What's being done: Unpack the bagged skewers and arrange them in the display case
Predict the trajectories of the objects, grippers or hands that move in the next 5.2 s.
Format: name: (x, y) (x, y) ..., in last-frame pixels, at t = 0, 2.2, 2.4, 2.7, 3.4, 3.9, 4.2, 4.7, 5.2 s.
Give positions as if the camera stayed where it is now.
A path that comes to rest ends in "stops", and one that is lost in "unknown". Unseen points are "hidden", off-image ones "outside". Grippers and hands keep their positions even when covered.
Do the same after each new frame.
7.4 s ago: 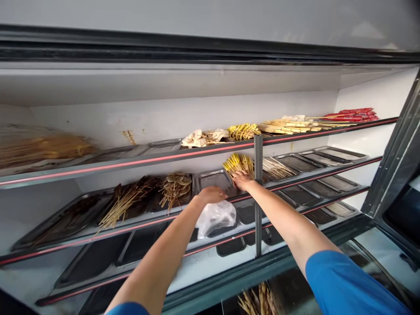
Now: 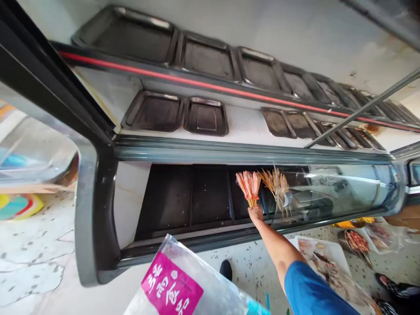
clear bag of pale meat skewers: hidden hidden hidden hidden (332, 275) (332, 268) (334, 268) (339, 269) (345, 272)

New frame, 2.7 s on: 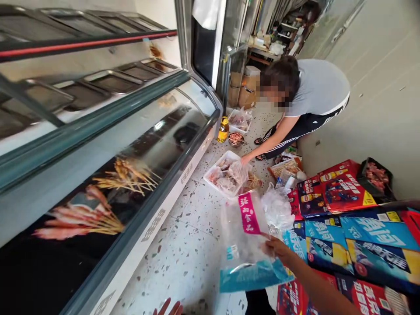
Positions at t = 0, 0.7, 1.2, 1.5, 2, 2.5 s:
food pouch with pink label and blue edge: (217, 244) (262, 182) (257, 178) stops

